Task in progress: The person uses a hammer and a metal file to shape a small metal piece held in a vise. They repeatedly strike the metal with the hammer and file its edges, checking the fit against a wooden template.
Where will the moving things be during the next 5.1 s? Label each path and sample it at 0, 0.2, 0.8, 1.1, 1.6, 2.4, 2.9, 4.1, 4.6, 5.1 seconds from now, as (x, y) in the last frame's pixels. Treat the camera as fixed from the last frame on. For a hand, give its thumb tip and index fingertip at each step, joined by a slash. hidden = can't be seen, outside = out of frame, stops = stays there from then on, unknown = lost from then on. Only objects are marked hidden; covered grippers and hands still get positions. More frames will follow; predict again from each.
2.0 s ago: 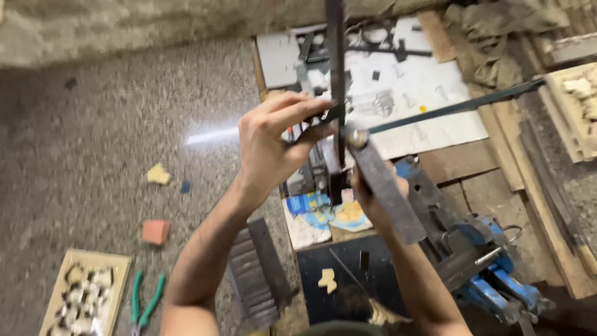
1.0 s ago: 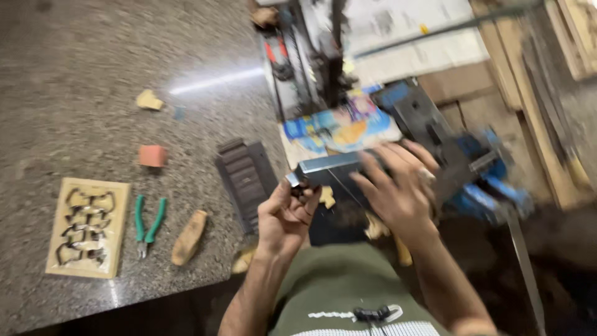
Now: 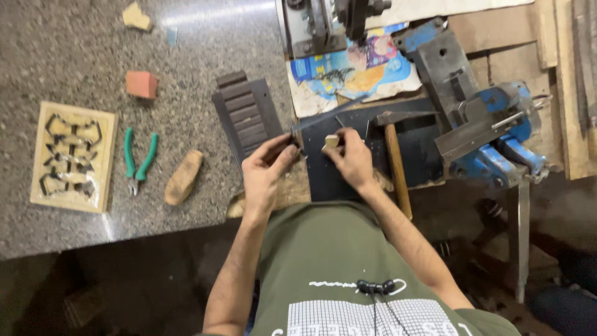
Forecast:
wooden-handled hammer: (395, 154) (395, 154) (395, 154) (395, 154) (395, 154) (395, 154) (395, 154) (388, 140) (336, 201) (320, 201)
bent blue steel strip: (325, 118) (328, 125) (371, 132) (372, 135) (374, 136) (353, 140) (306, 156) (280, 201) (287, 192) (288, 185)
small pale wooden template: (331, 143) (340, 140) (341, 157) (347, 166) (346, 167) (330, 170) (335, 151) stops
left hand: (290, 150)/(288, 136) (301, 151)/(300, 137) (325, 169)/(325, 155) (328, 176)/(326, 158) (331, 180)/(327, 158) (316, 178)/(311, 161) (285, 172)/(282, 162) (273, 194)/(278, 195) (280, 181)/(286, 184) (281, 175)/(288, 181)
right hand: (323, 147)/(335, 132) (345, 145)/(344, 128) (351, 166)/(353, 153) (354, 173)/(361, 157) (350, 175)/(358, 158) (338, 177)/(341, 161) (340, 162)/(345, 139) (388, 176)/(401, 157) (342, 251)/(358, 226) (326, 246)/(337, 228)

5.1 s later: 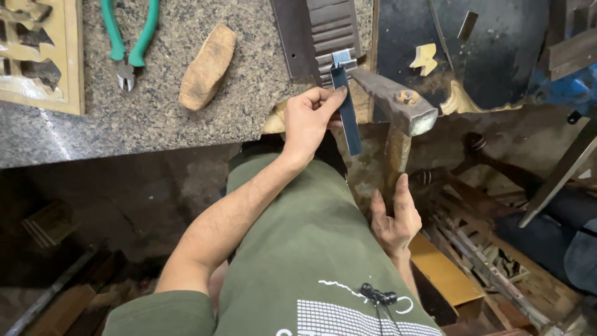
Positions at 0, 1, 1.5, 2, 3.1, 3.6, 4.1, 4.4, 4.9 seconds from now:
wooden-handled hammer: (399, 140) (406, 149) (370, 137) (388, 159) (553, 82) stops
bent blue steel strip: (346, 105) (349, 110) (347, 111) (352, 115) (395, 107) (468, 79) (449, 79) (448, 82) (458, 93)
left hand: (341, 89)/(344, 99) (342, 91)/(343, 102) (343, 96)/(346, 105) (340, 96)/(343, 106) (403, 108)/(411, 96) (415, 103)/(423, 61) (458, 160)/(552, 167) (430, 151)/(495, 116) (437, 147)/(544, 83)
right hand: (377, 190)/(404, 174) (373, 190)/(401, 178) (363, 192)/(385, 176) (361, 193)/(386, 180) (427, 130)/(437, 115) (513, 90)/(518, 66) (488, 93)/(490, 72) (482, 96)/(487, 77) (486, 108)/(494, 89)

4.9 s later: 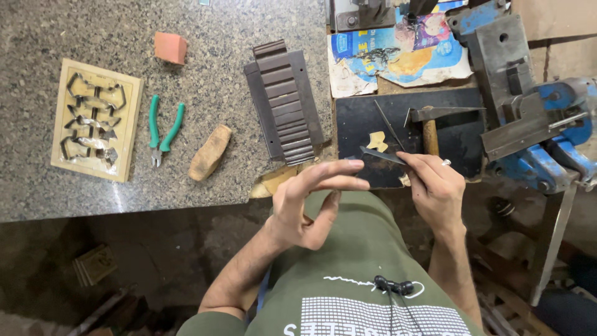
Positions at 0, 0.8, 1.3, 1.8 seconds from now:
bent blue steel strip: (381, 156) (357, 127) (367, 114) (394, 125)
small pale wooden template: (377, 141) (377, 141) (372, 145) (358, 158)
left hand: (333, 194)/(332, 156) (329, 154)/(330, 135) (328, 151)/(329, 133) (350, 168)/(348, 143)
right hand: (407, 165)/(402, 151) (400, 137)/(411, 123) (379, 152)/(381, 137) (369, 163)/(372, 155)

